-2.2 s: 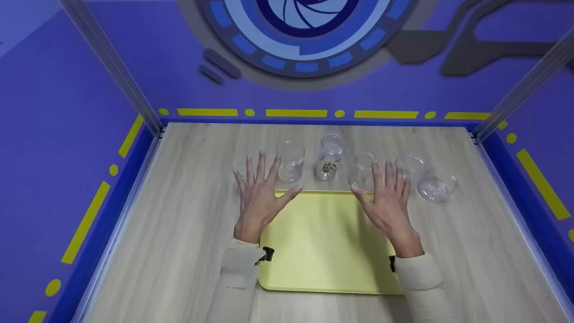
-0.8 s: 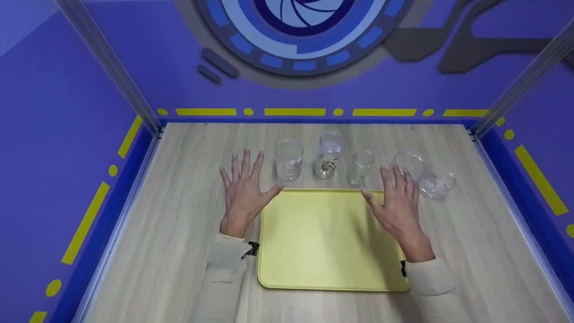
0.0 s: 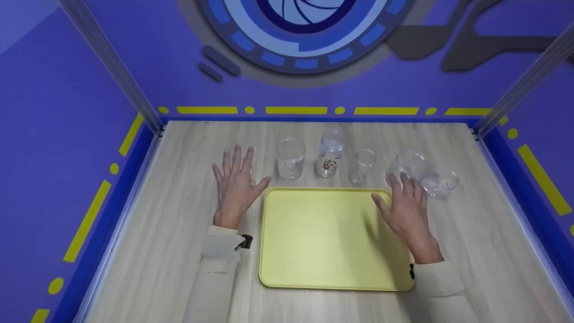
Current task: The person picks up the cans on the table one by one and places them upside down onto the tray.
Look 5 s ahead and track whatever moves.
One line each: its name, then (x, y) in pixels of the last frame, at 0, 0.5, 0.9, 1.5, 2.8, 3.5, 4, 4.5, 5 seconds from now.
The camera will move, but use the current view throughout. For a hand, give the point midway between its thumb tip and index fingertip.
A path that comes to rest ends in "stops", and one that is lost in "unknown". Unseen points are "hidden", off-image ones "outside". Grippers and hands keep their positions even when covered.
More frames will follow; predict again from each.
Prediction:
left hand: (264, 166) (257, 163) (253, 162) (250, 162) (250, 162) (252, 164) (253, 165) stops
right hand: (384, 188) (390, 194) (393, 198) (396, 205) (398, 217) stops

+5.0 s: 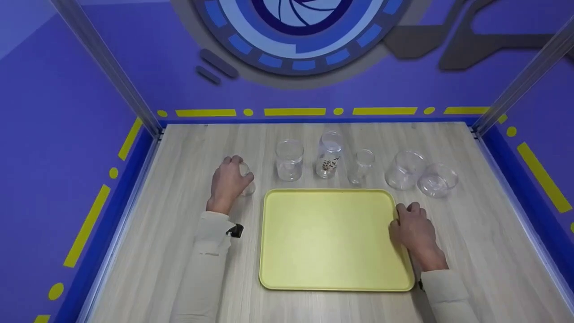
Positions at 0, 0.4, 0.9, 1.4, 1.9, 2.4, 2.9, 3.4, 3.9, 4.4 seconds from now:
tall slim clear plastic can: (244, 178) (244, 178) (244, 178) (246, 177) (251, 173) (257, 171) (267, 173) (277, 176) (282, 177) (289, 181)
left hand: (249, 171) (248, 172) (245, 170) (244, 168) (247, 166) (251, 166) (257, 169) (263, 174) (268, 174) (275, 176)

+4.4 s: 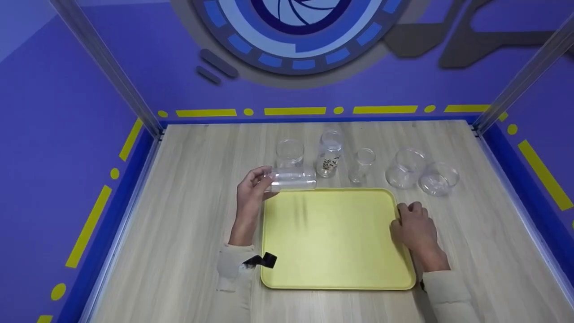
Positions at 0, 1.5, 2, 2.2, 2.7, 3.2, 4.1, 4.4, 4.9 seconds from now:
tall slim clear plastic can: (290, 180) (296, 181) (297, 181) (299, 182) (302, 185) (301, 183) (312, 186) (314, 187) (317, 189)
left hand: (276, 175) (281, 178) (282, 177) (283, 178) (287, 179) (286, 179) (295, 181) (297, 182) (300, 183)
right hand: (401, 216) (402, 217) (403, 208) (401, 203) (388, 200) (378, 196) (360, 189) (352, 190) (347, 192)

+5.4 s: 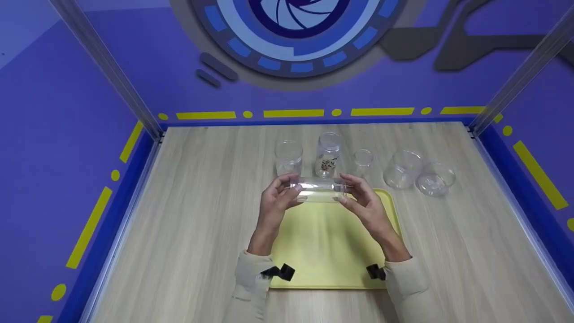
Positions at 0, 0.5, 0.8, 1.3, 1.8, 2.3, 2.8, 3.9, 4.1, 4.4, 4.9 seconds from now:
tall slim clear plastic can: (318, 189) (320, 190) (321, 190) (324, 190) (329, 189) (333, 189) (336, 189) (335, 191) (338, 190) (339, 188) (345, 184)
left hand: (302, 185) (304, 185) (302, 185) (294, 183) (287, 184) (280, 186) (275, 188) (267, 204) (267, 208) stops
right hand: (343, 191) (343, 192) (344, 192) (348, 191) (352, 190) (355, 190) (358, 189) (357, 190) (358, 188) (361, 186) (367, 183)

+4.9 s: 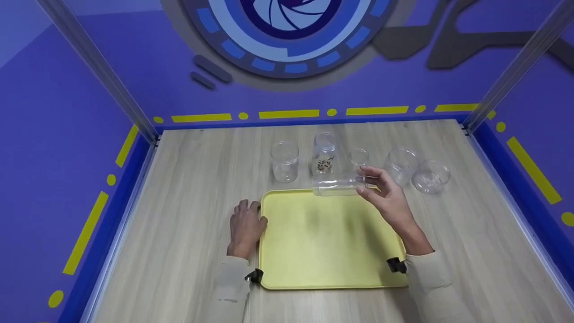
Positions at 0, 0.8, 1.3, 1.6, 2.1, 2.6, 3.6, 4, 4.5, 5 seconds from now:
tall slim clear plastic can: (341, 184) (350, 177) (356, 179) (359, 178) (361, 179) (364, 179) (370, 182) (371, 185) stops
right hand: (363, 182) (373, 176) (376, 176) stops

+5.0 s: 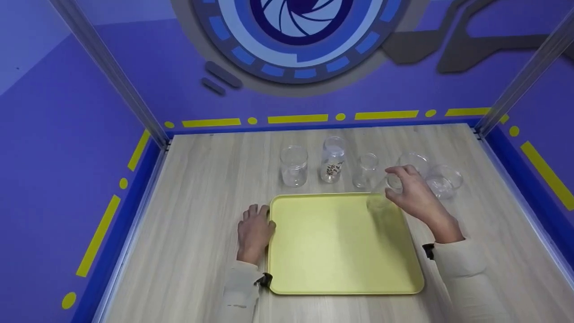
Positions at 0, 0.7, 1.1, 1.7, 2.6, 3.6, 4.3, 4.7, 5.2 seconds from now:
right hand: (390, 183) (390, 186) (391, 187) (390, 189) (388, 190) (388, 189) (391, 184) (393, 183) (401, 181)

